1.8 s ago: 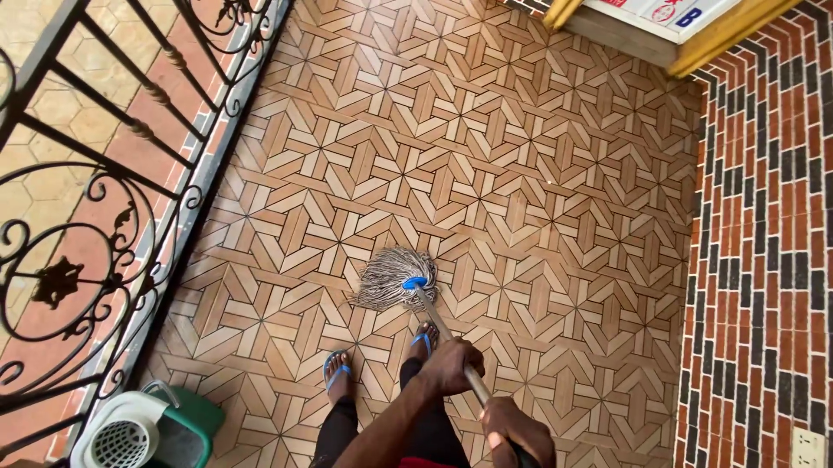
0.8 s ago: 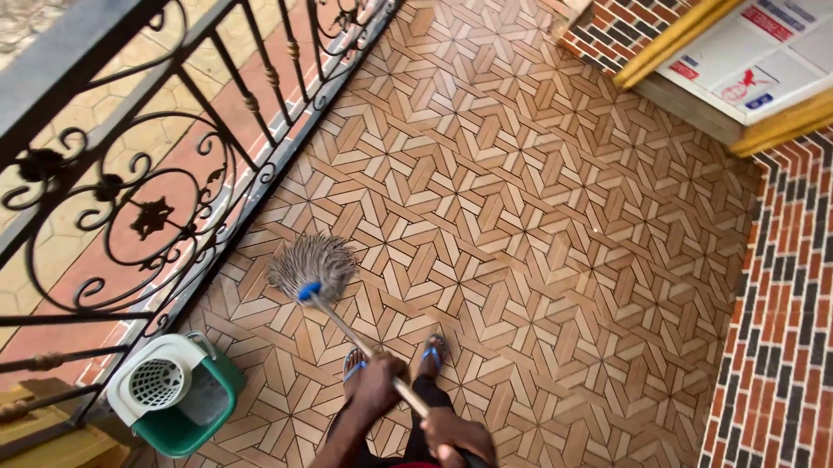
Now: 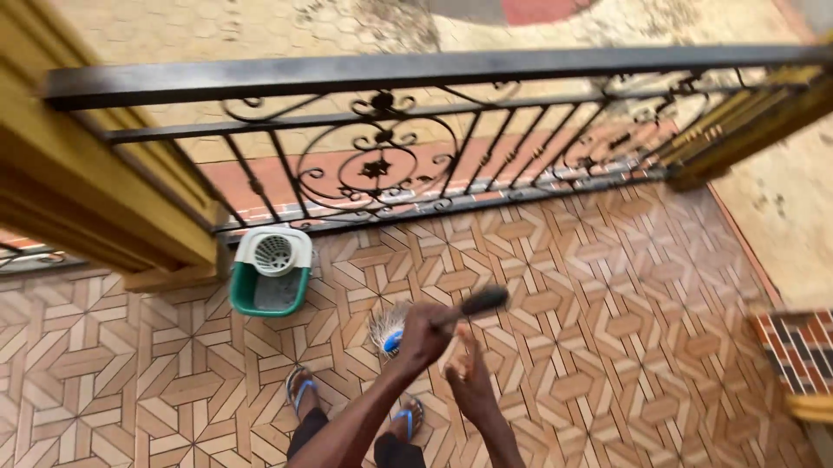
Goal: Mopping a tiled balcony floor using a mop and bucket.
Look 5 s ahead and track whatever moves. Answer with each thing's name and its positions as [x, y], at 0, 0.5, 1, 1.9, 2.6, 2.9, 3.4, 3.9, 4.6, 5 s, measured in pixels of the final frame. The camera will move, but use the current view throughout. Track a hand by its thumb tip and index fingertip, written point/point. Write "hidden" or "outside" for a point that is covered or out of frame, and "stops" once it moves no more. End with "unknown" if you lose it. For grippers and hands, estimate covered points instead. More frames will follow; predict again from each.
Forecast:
string mop with metal handle: [436, 322] [356, 187] [266, 122] [283, 224] [280, 220] [288, 253] [297, 240] [285, 254] [285, 235] [284, 181]
left hand: [455, 322]/[447, 330] [323, 178]/[326, 148] [275, 185]/[291, 165] [280, 238]/[286, 226] [289, 240]/[288, 234] [286, 274]/[293, 263] [284, 261]/[291, 245] [277, 266]/[285, 256] [281, 256]/[283, 242] [286, 214]/[292, 207]
right hand: [445, 361]/[463, 331] [358, 230]/[357, 219] [204, 56]/[226, 87] [253, 219]/[259, 218] [256, 205]/[257, 200] [259, 244]/[264, 243] [269, 231]/[284, 230] [282, 257]/[282, 257] [251, 225]/[255, 213] [253, 177]/[266, 159]

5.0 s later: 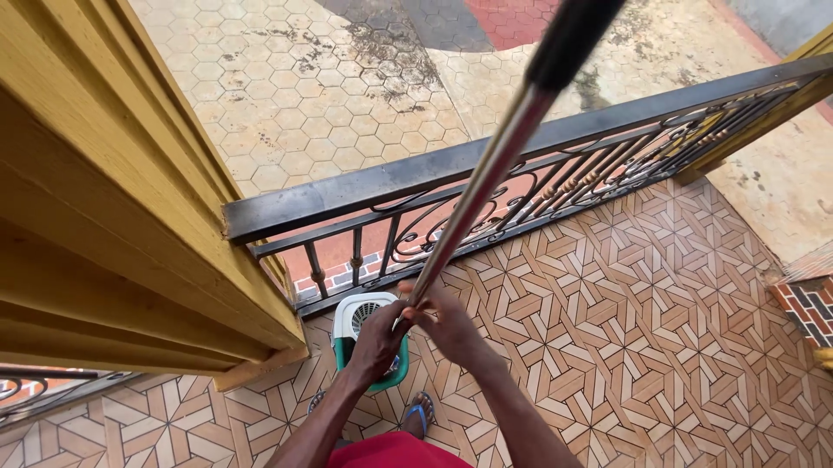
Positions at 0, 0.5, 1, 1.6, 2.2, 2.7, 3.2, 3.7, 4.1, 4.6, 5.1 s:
string mop with metal handle: [416, 296] [435, 254] [416, 253] [407, 270] [449, 258] [447, 288] [442, 262] [425, 262] [424, 256] [488, 274] [822, 409]
left hand: [413, 323]/[412, 313] [439, 269]/[439, 259] [415, 269]/[412, 261] [413, 290]/[411, 291] [442, 297]/[435, 297] [447, 290]/[438, 295] [427, 284]/[440, 279] [423, 262]/[422, 272] [419, 266]/[418, 269] [463, 299]/[462, 296] [747, 420]/[726, 393]
right hand: [408, 309]/[409, 284] [420, 262]/[412, 234] [399, 263]/[395, 236] [384, 294]/[387, 271] [403, 265]/[422, 271] [435, 250]/[430, 280] [408, 244]/[421, 274] [406, 240]/[417, 256] [392, 228]/[397, 262] [489, 234]/[474, 261] outside

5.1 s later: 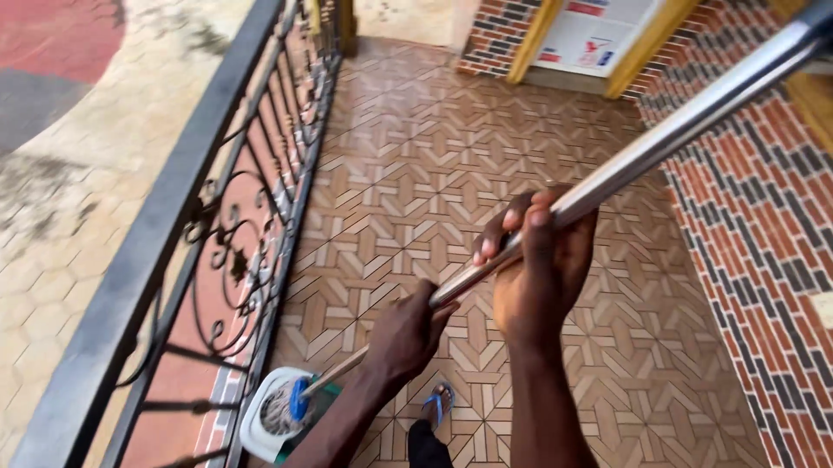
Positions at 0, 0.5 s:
string mop with metal handle: [453, 286] [645, 150]
left hand: [455, 308]/[435, 299] [631, 179]/[609, 171]
right hand: [529, 216]/[535, 210] [703, 106]/[707, 88]

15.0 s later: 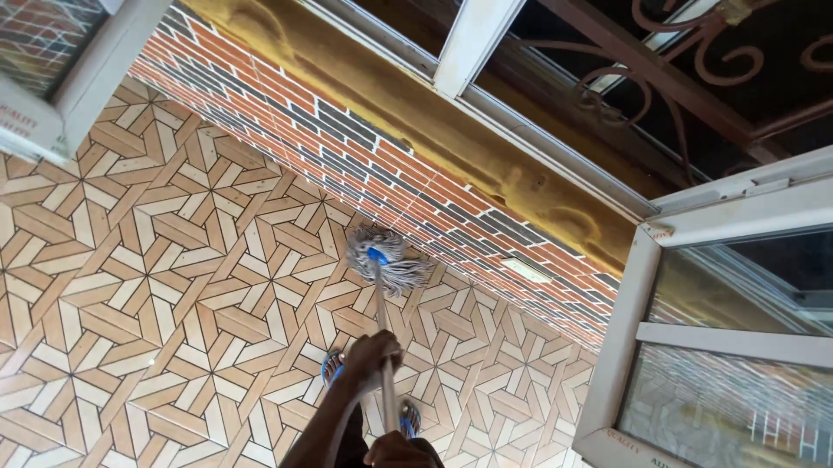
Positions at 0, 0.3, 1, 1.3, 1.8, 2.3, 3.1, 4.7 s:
string mop with metal handle: [381, 312] [372, 293] [476, 361] [417, 376] [318, 406] [419, 397] [330, 465] [500, 384]
left hand: [396, 365]/[393, 366] [401, 329]/[391, 331] [486, 388]/[485, 388] [428, 396]/[425, 399] [366, 436]/[365, 436] [443, 432]/[436, 436] [374, 455]/[375, 452] [518, 426]/[515, 429]

